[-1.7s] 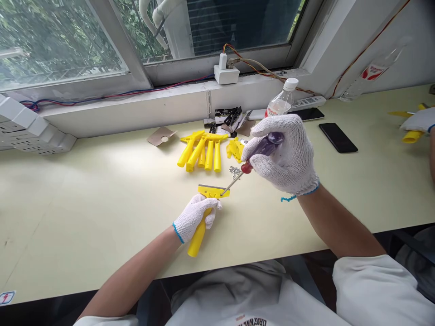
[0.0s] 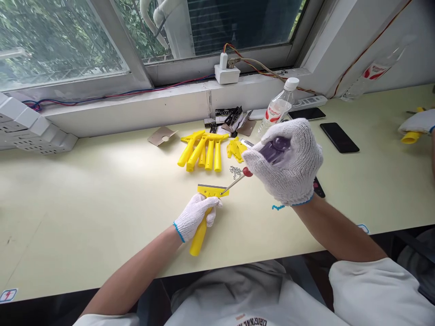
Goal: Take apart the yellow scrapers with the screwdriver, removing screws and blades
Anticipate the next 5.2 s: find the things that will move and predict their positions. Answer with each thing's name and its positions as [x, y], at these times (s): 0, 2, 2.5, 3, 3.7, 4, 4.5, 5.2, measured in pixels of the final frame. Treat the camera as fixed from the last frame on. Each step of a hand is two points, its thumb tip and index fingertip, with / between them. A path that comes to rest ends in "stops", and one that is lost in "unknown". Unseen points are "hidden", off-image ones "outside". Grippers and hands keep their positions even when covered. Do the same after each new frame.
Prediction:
screwdriver with purple and red handle: [249, 170] [250, 192] [252, 193] [251, 189] [242, 184] [240, 178] [243, 177] [239, 178]
right hand: [245, 154]/[260, 143] [247, 196]/[272, 191] [248, 198]/[269, 194] [250, 191]/[275, 183] [251, 182]/[245, 183] [230, 174]/[250, 169] [241, 167]/[247, 168] [243, 175]/[240, 178]

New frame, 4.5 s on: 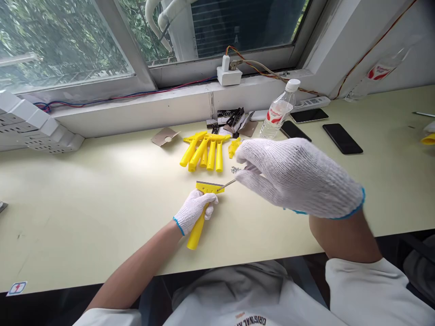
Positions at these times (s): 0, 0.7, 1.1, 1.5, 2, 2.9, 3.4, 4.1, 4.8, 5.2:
screwdriver with purple and red handle: [243, 177] [240, 176] [240, 180] [236, 175] [257, 166] [273, 159] [274, 178] [272, 185] stops
left hand: [216, 197]/[216, 203] [217, 199]/[216, 206] [216, 200]/[216, 206] [216, 200]/[215, 206] [216, 199]/[215, 204] [215, 194]/[219, 201] [220, 198]/[222, 190] [220, 200]/[219, 194] [218, 202]/[208, 196] [214, 195]/[212, 198]
right hand: [241, 167]/[247, 168] [243, 174]/[241, 177] [248, 176]/[245, 183] [240, 173]/[242, 175] unknown

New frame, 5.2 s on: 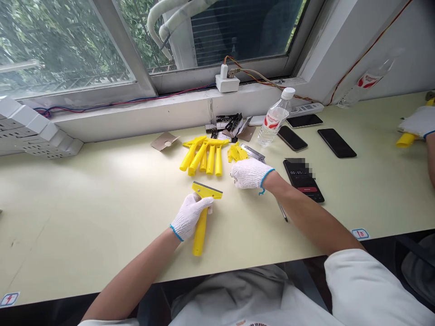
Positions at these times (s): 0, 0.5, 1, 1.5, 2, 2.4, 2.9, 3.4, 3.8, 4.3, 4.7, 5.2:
yellow scraper with metal blade: [203, 215] [203, 217] [204, 217] [202, 215] [194, 206] [197, 216] [204, 220] [204, 216] [203, 216] [203, 222] [197, 215] [198, 214]
left hand: [214, 199]/[212, 202] [211, 198]/[213, 206] [213, 201]/[217, 208] [215, 198]/[212, 209] [200, 196]/[200, 208] [212, 213]/[206, 212] [220, 222]/[218, 220] [220, 217]/[219, 218] [218, 217]/[218, 216] [216, 218]/[217, 217] [210, 211]/[208, 208] [207, 207]/[211, 207]
right hand: [240, 181]/[241, 181] [215, 197]/[219, 198] [219, 200]/[219, 195] [238, 169]/[243, 172] [236, 178]/[239, 177] [236, 178]/[239, 177] [238, 172]/[239, 173] [239, 177]/[240, 176] [237, 177]/[241, 178] [222, 206]/[223, 206] [207, 205]/[214, 207] [209, 206]/[215, 207]

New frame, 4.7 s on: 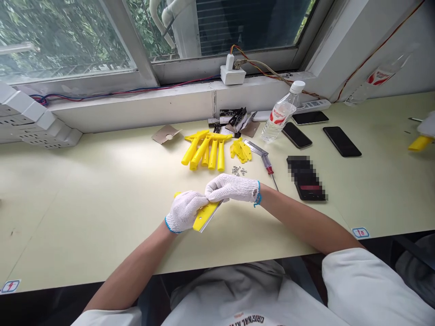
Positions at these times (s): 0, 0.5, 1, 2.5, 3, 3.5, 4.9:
yellow scraper with metal blade: [198, 210] [199, 208] [199, 207] [198, 208] [201, 209] [208, 217] [212, 217]
screwdriver with purple and red handle: [272, 175] [272, 175] [272, 175] [272, 175] [271, 172] hidden [252, 175]
left hand: [211, 206]/[209, 203] [208, 202]/[212, 202] [209, 201]/[212, 201] [211, 205]/[214, 201] [216, 209]/[219, 205] [215, 214]/[222, 216] [221, 218]/[220, 223]
right hand: [209, 200]/[215, 202] [211, 201]/[216, 202] [215, 201]/[216, 200] [241, 159]/[251, 163] [262, 155]/[267, 160] unknown

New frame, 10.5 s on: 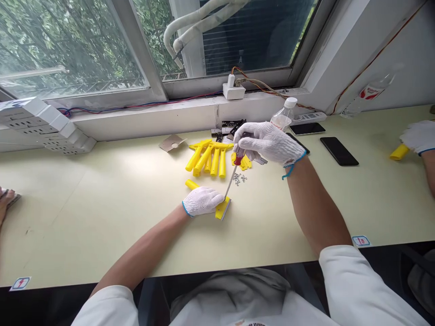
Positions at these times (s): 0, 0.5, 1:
right hand: [234, 144]/[238, 146] [237, 145]/[239, 146] [233, 144]/[229, 144]

